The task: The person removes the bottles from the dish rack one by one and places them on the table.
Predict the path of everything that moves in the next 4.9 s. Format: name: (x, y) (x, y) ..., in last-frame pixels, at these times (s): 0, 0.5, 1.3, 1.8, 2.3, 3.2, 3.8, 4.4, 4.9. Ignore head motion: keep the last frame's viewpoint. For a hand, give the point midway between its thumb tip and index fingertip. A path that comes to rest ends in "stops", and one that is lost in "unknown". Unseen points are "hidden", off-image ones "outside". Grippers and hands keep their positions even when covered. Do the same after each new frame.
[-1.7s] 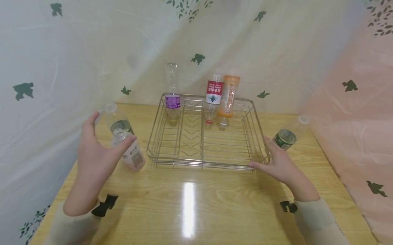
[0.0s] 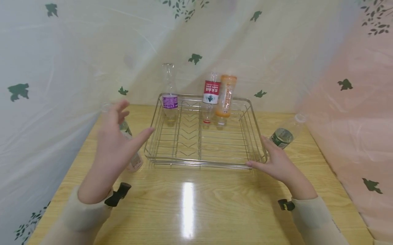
left hand: (142, 114) (151, 113) (160, 100) (169, 94) (169, 92) (169, 91) (173, 98) (173, 99) (176, 101)

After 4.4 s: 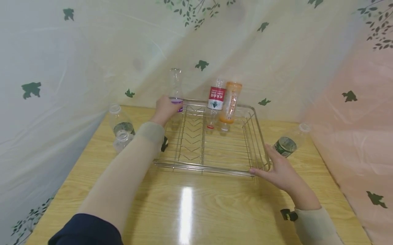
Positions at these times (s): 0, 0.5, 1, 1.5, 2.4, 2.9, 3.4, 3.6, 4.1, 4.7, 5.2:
clear bottle with purple label: (176, 98) (177, 97) (177, 97) (177, 94) (186, 89) (193, 88) (196, 96) (196, 100) (197, 107) (198, 113) (199, 117)
left hand: (179, 104) (181, 105) (180, 105) (180, 102) (186, 97) (193, 99) (195, 106) (194, 109) (192, 115) (192, 118) (193, 121)

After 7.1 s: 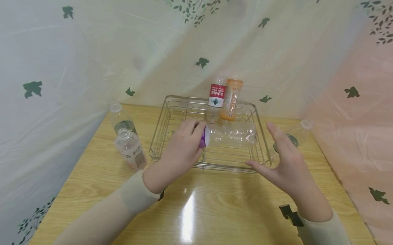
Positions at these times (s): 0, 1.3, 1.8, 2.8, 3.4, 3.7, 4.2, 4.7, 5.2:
clear bottle with purple label: (212, 136) (224, 147) (228, 150) (241, 145) (251, 144) (256, 141) (263, 139) (265, 139) (275, 141)
left hand: (205, 134) (219, 143) (222, 145) (210, 142) (193, 140) (185, 138) (176, 139) (171, 140) (168, 142)
right hand: (259, 144) (240, 151) (244, 153) (256, 151) (265, 152) (268, 151) (272, 150) (273, 150) (277, 151)

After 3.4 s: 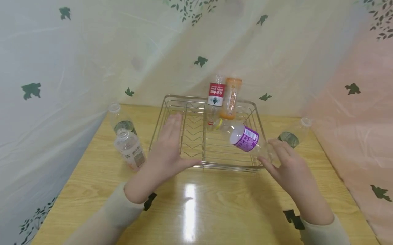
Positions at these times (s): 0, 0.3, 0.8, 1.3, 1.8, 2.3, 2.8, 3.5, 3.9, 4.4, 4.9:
clear bottle with purple label: (251, 142) (255, 139) (263, 138) (265, 137) (275, 139) (286, 143) (288, 144) (299, 150) (300, 156) (294, 158) (292, 157)
left hand: (192, 139) (184, 138) (175, 138) (170, 140) (168, 142) (170, 143) (170, 144) (167, 143) stops
right hand: (264, 150) (267, 149) (271, 148) (272, 148) (277, 150) (283, 153) (282, 156) (286, 160) (287, 159) (282, 162) (283, 160)

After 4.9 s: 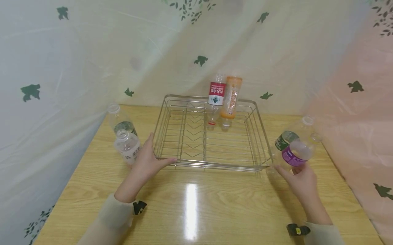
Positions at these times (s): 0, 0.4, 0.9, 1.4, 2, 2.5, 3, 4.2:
right hand: (285, 160) (294, 155) (311, 147) (322, 137) (319, 125) (306, 121) (274, 118) (248, 100)

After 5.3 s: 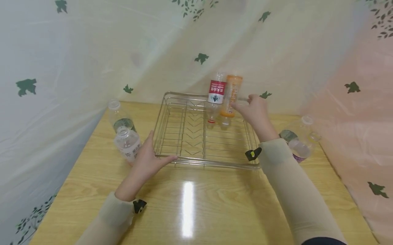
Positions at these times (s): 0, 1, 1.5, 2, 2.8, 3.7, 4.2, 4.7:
clear bottle with orange label: (230, 99) (230, 99) (230, 98) (229, 99) (229, 98) (234, 93) (232, 89) (230, 89)
right hand: (242, 98) (236, 103) (232, 105) (230, 107) (228, 105) (232, 102) stops

